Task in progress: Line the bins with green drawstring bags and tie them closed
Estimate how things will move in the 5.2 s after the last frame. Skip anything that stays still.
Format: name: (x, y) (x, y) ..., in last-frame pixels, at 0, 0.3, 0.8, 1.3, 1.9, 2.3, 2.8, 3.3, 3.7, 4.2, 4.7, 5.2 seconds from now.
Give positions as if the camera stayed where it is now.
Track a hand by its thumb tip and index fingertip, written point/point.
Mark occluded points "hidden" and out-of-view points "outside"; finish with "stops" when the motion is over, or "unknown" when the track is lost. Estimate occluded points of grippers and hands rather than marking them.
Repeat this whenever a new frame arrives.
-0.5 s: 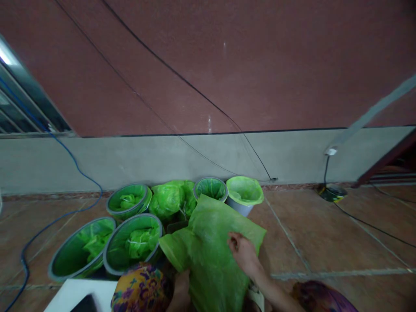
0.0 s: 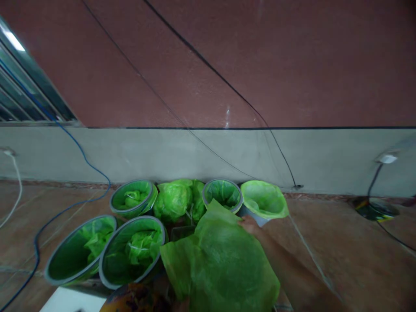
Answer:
green drawstring bag: (222, 258) (223, 258) (239, 263) outside outside outside outside outside outside outside outside outside
right hand: (241, 219)/(242, 225) (251, 211)/(249, 217) (329, 250)/(309, 220) outside outside outside outside outside outside outside outside outside

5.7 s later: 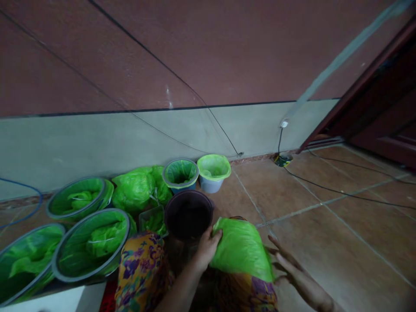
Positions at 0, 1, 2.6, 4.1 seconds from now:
green drawstring bag: (240, 249) (188, 234) (198, 222) (196, 218)
left hand: (222, 231)/(222, 227) (194, 221)/(192, 218) (169, 205)/(172, 203) (182, 201)/(183, 200)
right hand: (275, 253)/(266, 239) (189, 212)/(191, 208) (207, 199)/(210, 201) (190, 199)/(190, 202)

